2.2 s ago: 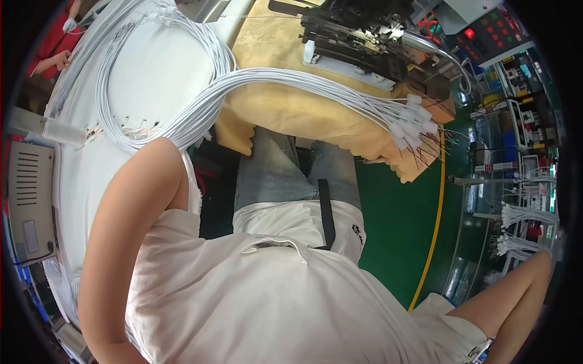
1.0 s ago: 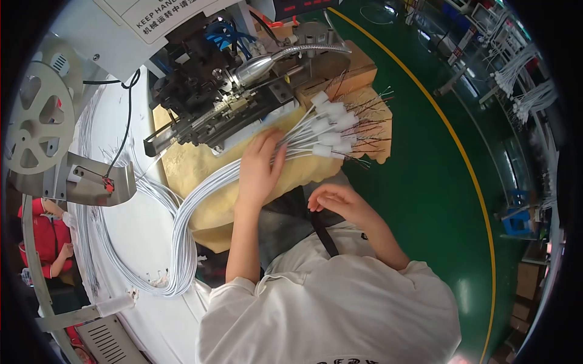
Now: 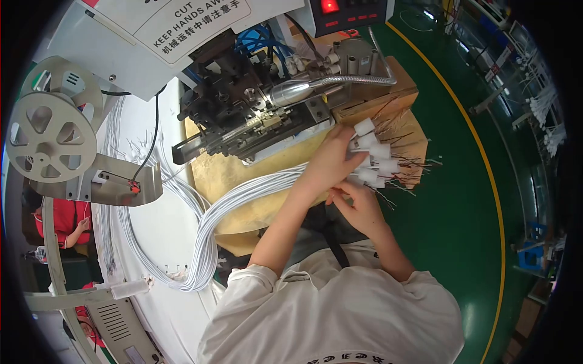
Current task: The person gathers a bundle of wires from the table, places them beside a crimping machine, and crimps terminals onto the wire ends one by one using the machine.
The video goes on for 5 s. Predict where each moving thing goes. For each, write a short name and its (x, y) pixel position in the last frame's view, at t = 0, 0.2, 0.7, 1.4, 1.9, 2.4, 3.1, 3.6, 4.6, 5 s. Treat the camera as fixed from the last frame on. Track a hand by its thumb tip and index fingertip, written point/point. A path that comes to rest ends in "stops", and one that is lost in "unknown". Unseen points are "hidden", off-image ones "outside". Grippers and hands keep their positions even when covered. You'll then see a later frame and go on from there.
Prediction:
white cable with white end sleeve: hidden hidden hidden hidden (310, 182) (172, 252) (262, 212) (269, 182) (267, 176) (282, 177)
white cable with white end sleeve: hidden hidden hidden hidden (290, 165) (186, 243) (248, 226) (259, 193) (238, 179) (239, 173)
left hand: (363, 153)/(355, 133) (359, 158)/(351, 132) (320, 168)/(314, 162) (355, 160)/(354, 144) (318, 183)/(309, 156) (173, 260)/(173, 238) (247, 215)/(262, 208) (263, 181)/(272, 173) (252, 160)/(249, 149) (247, 151)/(255, 142)
right hand: (334, 196)/(333, 189) (340, 187)/(336, 177) (340, 188)/(338, 187) (348, 194)/(346, 192) (354, 179)/(357, 179) (353, 186)/(355, 183) (301, 207)/(297, 201) (251, 156)/(248, 156) (260, 154)/(261, 157) (271, 151)/(279, 166)

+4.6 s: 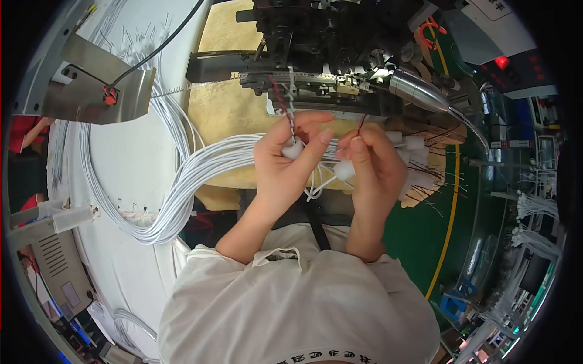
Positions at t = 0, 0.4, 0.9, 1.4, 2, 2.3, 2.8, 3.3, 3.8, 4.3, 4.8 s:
white cable with white end sleeve: (344, 170) (357, 178) (356, 178) (347, 177) (358, 174) (353, 175) (352, 175) (356, 175) (355, 158) (362, 133) (362, 128)
white cable with white end sleeve: (292, 148) (305, 145) (304, 143) (307, 151) (288, 157) (288, 152) (289, 151) (304, 161) (307, 154) (313, 147) (312, 143)
left hand: (327, 136)/(328, 117) (338, 125)/(348, 117) (332, 128)/(334, 128) (328, 133)/(325, 126) (316, 131)/(314, 127) (319, 127)/(313, 125) (321, 131)/(315, 124) (330, 145)/(329, 139) (328, 138)/(331, 120) (338, 136)/(337, 130) (339, 134)/(339, 129)
right hand: (350, 139)/(345, 141) (358, 139)/(358, 161) (352, 141)/(347, 154) (341, 136)/(342, 134) (338, 147)/(341, 135) (334, 147)/(336, 138) (333, 146)/(339, 139) (340, 147)/(345, 142) (339, 133)/(343, 138) (355, 102)/(359, 109) (352, 97)/(358, 102)

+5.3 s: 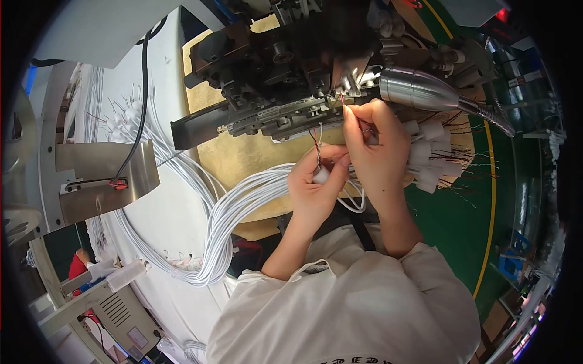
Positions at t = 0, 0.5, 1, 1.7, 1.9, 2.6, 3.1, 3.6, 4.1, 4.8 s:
white cable with white end sleeve: (371, 139) (366, 145) (359, 143) (359, 142) (364, 143) (382, 150) (402, 250) stops
white cable with white end sleeve: (321, 176) (317, 176) (314, 176) (313, 176) (322, 180) (328, 179) (341, 188) (362, 195) (359, 190) (370, 165)
left hand: (345, 158)/(345, 153) (342, 160)/(343, 154) (340, 159)/(340, 154) (331, 156)/(339, 152) (306, 155)/(332, 147) (304, 156)/(336, 155) (323, 167)/(349, 186) (353, 186)/(349, 178) (328, 145)/(325, 134) (335, 152)/(341, 127)
right hand: (346, 112)/(355, 116) (350, 116)/(360, 123) (346, 115)/(357, 121) (344, 113)/(354, 118) (348, 115)/(359, 123) (370, 122)/(369, 128) (354, 140)/(344, 133) (342, 155)/(338, 151) (341, 155)/(336, 156) (351, 141)/(350, 139)

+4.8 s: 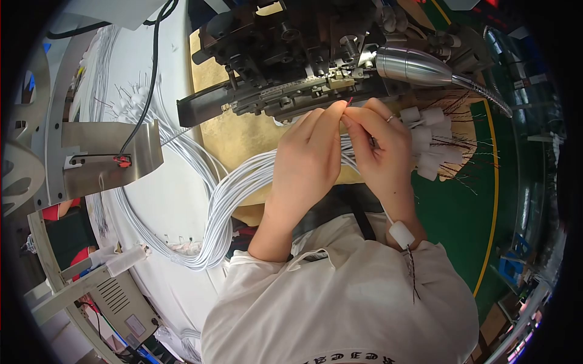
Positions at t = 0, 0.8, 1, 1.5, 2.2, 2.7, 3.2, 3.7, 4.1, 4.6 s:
white cable with white end sleeve: (372, 150) (379, 122) (379, 123) (372, 133) (364, 126) (355, 125) (400, 187) (400, 187) (400, 187) hidden
left hand: (335, 128)/(340, 103) (334, 139)/(335, 134) (333, 142)/(335, 136) (334, 147)/(336, 139) (333, 146)/(334, 140) (338, 151)/(340, 144) (365, 152)/(371, 150) (442, 129)/(440, 110) (444, 140)/(446, 120) (437, 157)/(431, 140)
right hand: (351, 118)/(349, 115) (349, 89)/(350, 92) (348, 89)/(352, 91) (354, 97)/(363, 104) (346, 93)/(354, 98) (345, 94)/(356, 99) (386, 256)/(378, 251) (370, 235)/(371, 230) (375, 232)/(375, 228) (415, 225)/(416, 221)

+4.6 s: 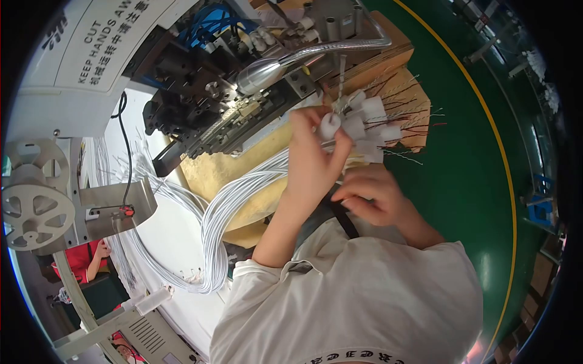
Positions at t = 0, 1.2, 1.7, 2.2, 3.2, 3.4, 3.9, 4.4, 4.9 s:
white cable with white end sleeve: (332, 122) (270, 171) (265, 163) (276, 158) (281, 129) (280, 128) (284, 124) (280, 127) (279, 129)
white cable with white end sleeve: (325, 132) (241, 165) (209, 173) (221, 174) (246, 163) stops
left hand: (340, 130)/(322, 118) (259, 163)/(254, 159) (218, 156)/(219, 148) (231, 151)/(228, 150) (257, 146)/(251, 139) (262, 149)/(257, 143) (262, 151)/(260, 146) stops
right hand: (343, 200)/(342, 196) (251, 143)/(247, 141) (245, 152)/(246, 149) (247, 150)/(246, 146) (249, 114)/(248, 117) (248, 115)/(247, 116) (251, 112)/(251, 113) (249, 115)/(250, 117) (251, 119)/(256, 126)

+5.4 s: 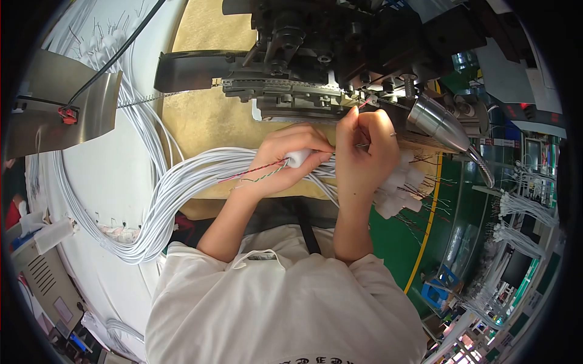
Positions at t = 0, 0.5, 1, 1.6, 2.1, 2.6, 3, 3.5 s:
white cable with white end sleeve: (363, 145) (368, 149) (353, 213) (349, 225) (349, 225) (349, 225) hidden hidden
white cable with white end sleeve: (298, 157) (299, 144) (320, 187) (346, 207) (349, 214) (370, 190) (349, 193) (351, 183)
left hand: (327, 160)/(328, 153) (309, 148)/(310, 135) (331, 200)/(335, 197) (329, 177)/(341, 150) (339, 148)/(350, 130) (330, 156)/(357, 140) (339, 177)/(357, 165) (334, 184)/(343, 183)
right hand: (350, 112)/(355, 128) (355, 118)/(359, 135) (365, 160)/(352, 151) (354, 160)/(349, 156) (352, 167)/(342, 165) (358, 153)/(357, 153) (360, 129)/(357, 133) (366, 118)/(355, 123)

